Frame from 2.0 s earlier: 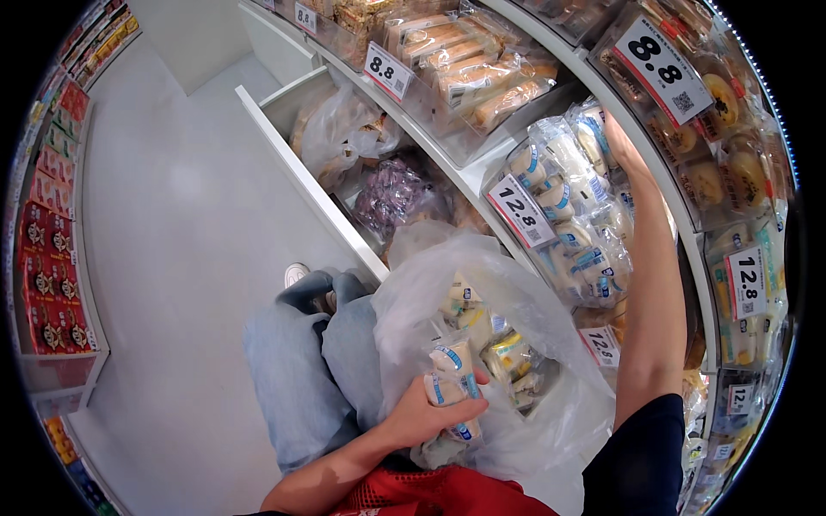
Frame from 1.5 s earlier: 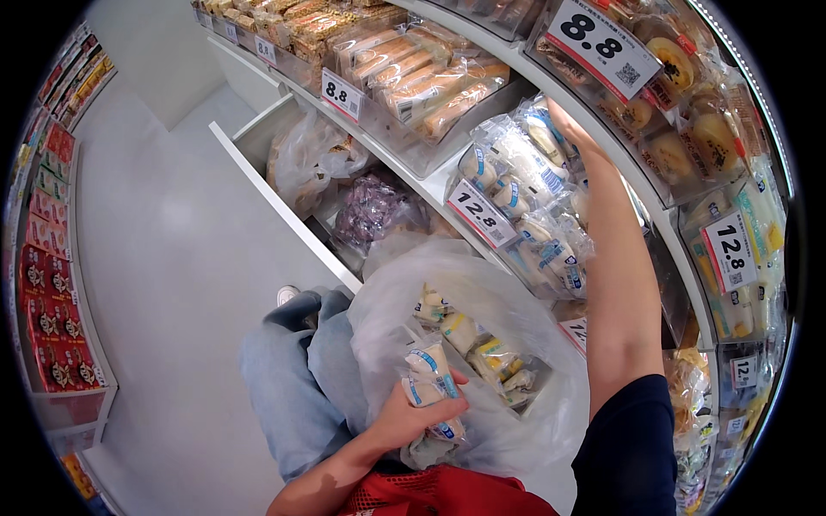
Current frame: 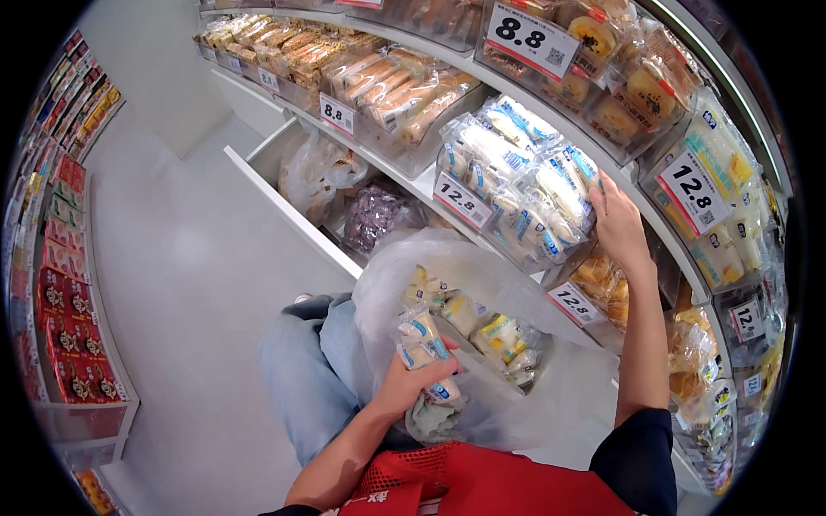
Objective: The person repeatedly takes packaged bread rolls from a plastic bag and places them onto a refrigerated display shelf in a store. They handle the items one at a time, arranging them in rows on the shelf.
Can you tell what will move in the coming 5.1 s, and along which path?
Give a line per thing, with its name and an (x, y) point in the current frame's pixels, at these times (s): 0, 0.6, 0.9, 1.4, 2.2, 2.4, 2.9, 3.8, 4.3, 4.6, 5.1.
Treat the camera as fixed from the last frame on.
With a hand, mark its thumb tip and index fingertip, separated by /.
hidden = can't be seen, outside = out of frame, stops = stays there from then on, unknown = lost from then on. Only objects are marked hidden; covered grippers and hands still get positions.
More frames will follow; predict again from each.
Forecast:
blue-and-white bread packet: (421, 330) (434, 339) (437, 345) (483, 299) (510, 123) (510, 122) (512, 124) (512, 124) hidden hidden hidden
blue-and-white bread packet: (426, 366) (427, 376) (428, 371) (416, 365) (418, 362) (419, 362) (415, 360) (560, 160) (519, 124) (517, 124) (513, 123)
left hand: (452, 365)/(454, 344) (426, 349)/(449, 346) (428, 340)/(446, 346) (424, 340)/(442, 348) (426, 338)/(440, 352) (427, 338)/(440, 352) (401, 329)/(435, 338) (437, 330)/(463, 327) (429, 331)/(456, 335) stops
right hand: (595, 193)/(603, 177) (456, 375)/(455, 334) (469, 364)/(465, 332) (498, 328)/(497, 282) (550, 160)/(524, 126) (553, 156)/(529, 124) (567, 211)/(547, 168) (564, 190)/(546, 165) (548, 166)/(532, 132) (549, 147)/(548, 125) (554, 141)/(536, 111)

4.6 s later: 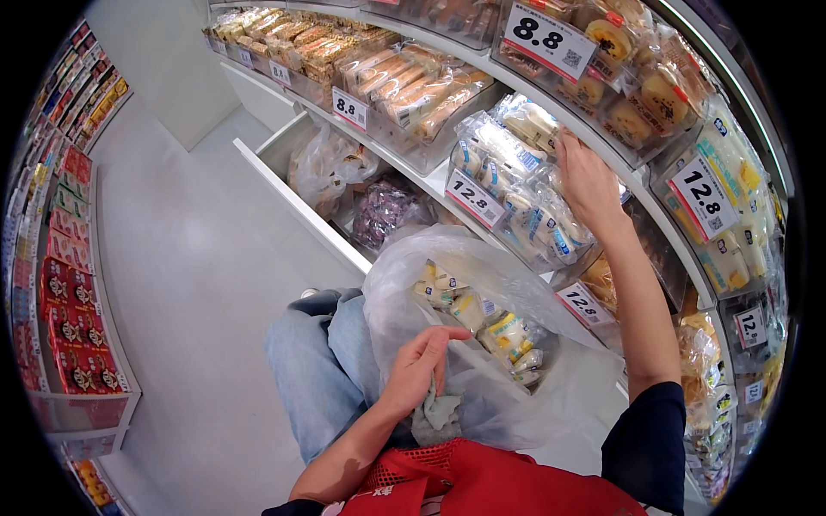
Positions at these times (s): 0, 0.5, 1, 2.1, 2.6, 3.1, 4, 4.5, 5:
large translucent plastic bag: (475, 335) (475, 335) (475, 335) (465, 343) (466, 342) (467, 341) (472, 341) (481, 343) (469, 351)
left hand: (439, 329)/(467, 336) (441, 331)/(468, 338) (442, 333)/(468, 339) (454, 389)/(454, 388) (454, 392)/(455, 388) (461, 421)/(468, 398) (480, 454)/(481, 450) (445, 380)/(436, 358) (395, 339)/(390, 305)
right hand: (562, 148)/(561, 126) (567, 142)/(549, 112) (546, 134)/(551, 115) (502, 343)/(508, 331) (526, 330)/(523, 313) (524, 340)/(522, 322) (470, 330)/(460, 312) (523, 337)/(512, 316) (455, 286)/(450, 266)

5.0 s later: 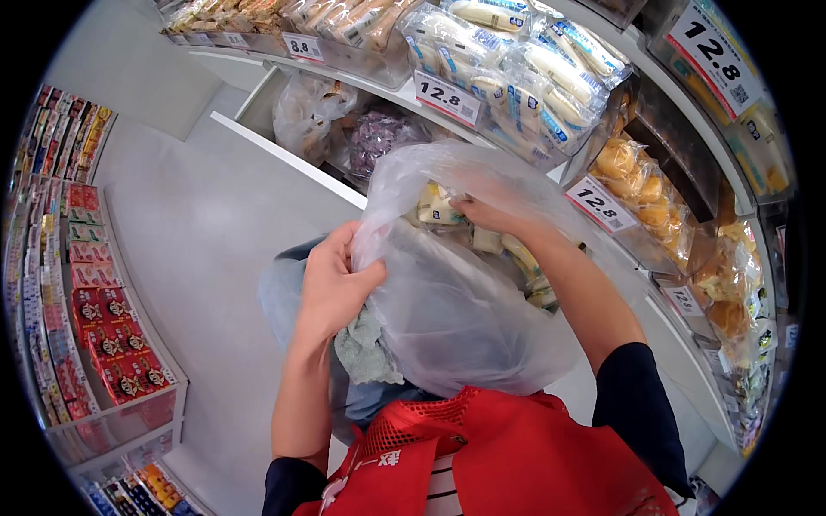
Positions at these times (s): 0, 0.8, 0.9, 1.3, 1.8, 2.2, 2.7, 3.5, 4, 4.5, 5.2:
large translucent plastic bag: (471, 271) (484, 263) (489, 263) (475, 278) (476, 280) (501, 265) stops
blue-and-white bread packet: hidden hidden hidden hidden (553, 254) (523, 303) (625, 118) hidden hidden hidden hidden
blue-and-white bread packet: hidden hidden hidden hidden (532, 262) (490, 297) (450, 275) (432, 295) (427, 300) stops
left hand: (382, 266)/(376, 230) (390, 292)/(391, 239) (399, 304)/(402, 246) (386, 312)/(390, 258) (385, 313)/(362, 246) (502, 336)/(480, 269) (451, 304)/(438, 266) (463, 334)/(456, 266) (444, 303)/(445, 278) (436, 305)/(439, 278) (433, 306)/(439, 279)
right hand: (456, 202)/(449, 181) (513, 234)/(502, 209) (477, 234)/(466, 204) (478, 253)/(471, 232) (543, 237)/(541, 242) (501, 280)/(488, 285) (620, 145)/(614, 107) (458, 333)/(464, 253) (582, 116)/(594, 77) (583, 95)/(586, 73) (594, 78)/(588, 66)

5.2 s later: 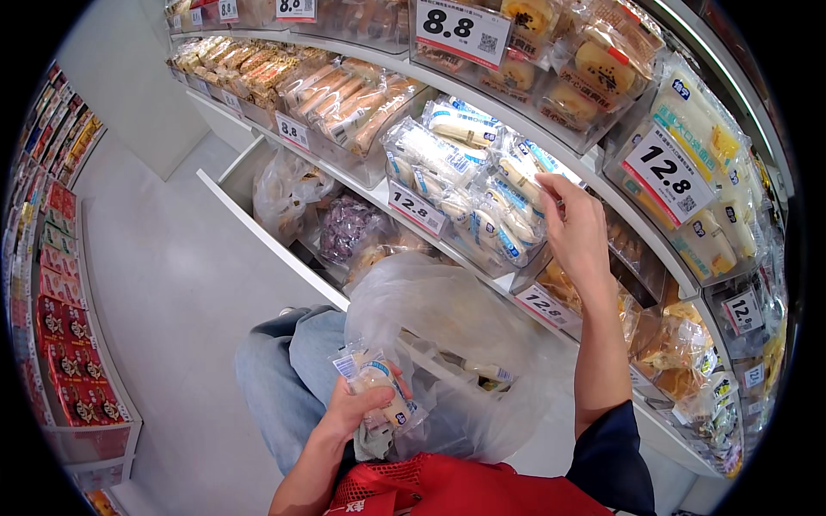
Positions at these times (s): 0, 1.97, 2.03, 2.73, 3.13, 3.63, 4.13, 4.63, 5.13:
blue-and-white bread packet: (379, 388) (381, 389) (379, 390) (377, 388) (377, 388) (379, 387) (379, 387) (388, 393) (467, 362)
left hand: (391, 394)/(396, 370) (389, 395)/(393, 370) (389, 395)/(394, 370) (391, 394)/(394, 370) (390, 392)/(395, 369) (391, 394)/(395, 370) (391, 394)/(396, 369) (396, 394)/(401, 368) (452, 429)/(440, 372)
right hand: (549, 193)/(545, 180) (506, 245)/(517, 190) (505, 245)/(516, 189) (512, 238)/(515, 187) (518, 242)/(516, 196) (521, 234)/(516, 197) (528, 213)/(529, 185) (406, 440)/(414, 371) (476, 393)/(489, 319)

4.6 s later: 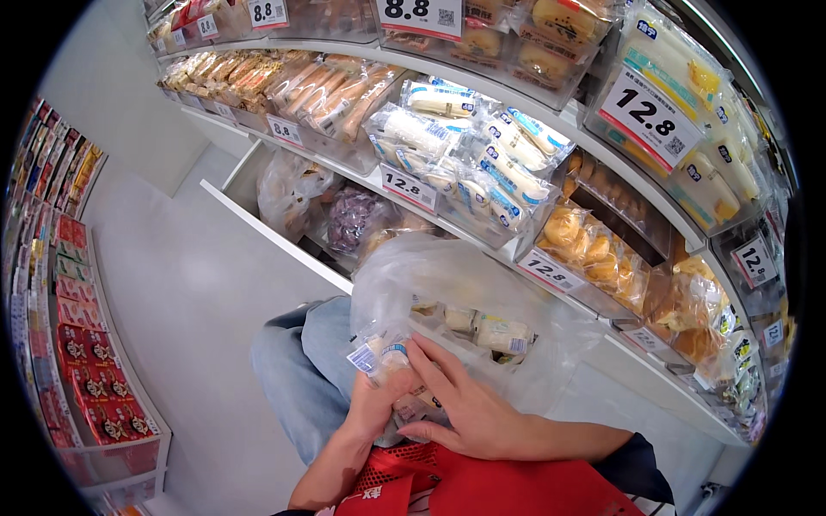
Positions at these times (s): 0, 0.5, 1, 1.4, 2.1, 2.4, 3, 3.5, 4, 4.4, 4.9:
blue-and-white bread packet: (394, 370) (467, 331) (525, 142) (512, 136) (507, 136) (506, 136) (531, 140) stops
yellow-and-white bread packet: hidden hidden hidden hidden hidden hidden hidden (502, 333) (485, 330) (466, 368) (467, 360)
left hand: (404, 371)/(408, 346) (462, 403)/(447, 347) (457, 393)/(449, 347) (464, 393)/(455, 350) (463, 392)/(455, 351) (461, 392)/(455, 354) (424, 368)/(405, 308) (414, 369)/(403, 306) (460, 376)/(429, 311) (475, 395)/(475, 355) (481, 378)/(480, 335)
right hand: (414, 417)/(415, 344) (481, 364)/(485, 286) (549, 171)/(544, 125) (541, 156)/(522, 127) (515, 166)/(514, 123) (520, 167)/(513, 124) (477, 306)/(473, 283) (475, 287)/(476, 271) (484, 347)/(474, 317) (462, 374)/(454, 353) (734, 163)/(736, 143)

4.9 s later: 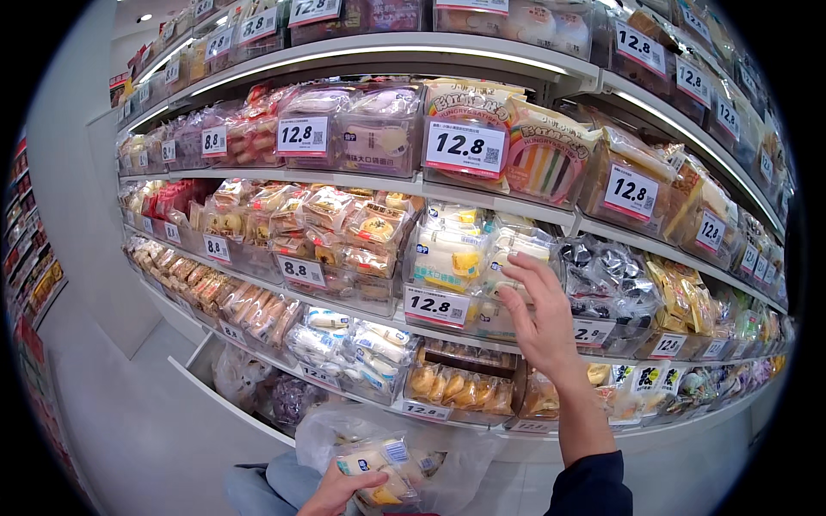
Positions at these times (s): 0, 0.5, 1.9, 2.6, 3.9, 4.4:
yellow-and-white bread packet: (377, 467) (392, 467) (395, 473) (399, 439) (343, 435) (338, 440)
yellow-and-white bread packet: hidden hidden hidden hidden (452, 437) (476, 245)
left hand: (386, 475)/(385, 453) (399, 480)/(401, 455) (402, 485)/(400, 459) (408, 443)/(406, 435) (349, 435)/(346, 428) (341, 437)/(339, 429)
right hand: (507, 298)/(515, 279) (511, 244)/(532, 249) (448, 212)/(455, 216) (464, 255)/(471, 218) (456, 448)/(468, 435) (485, 260)/(494, 237)

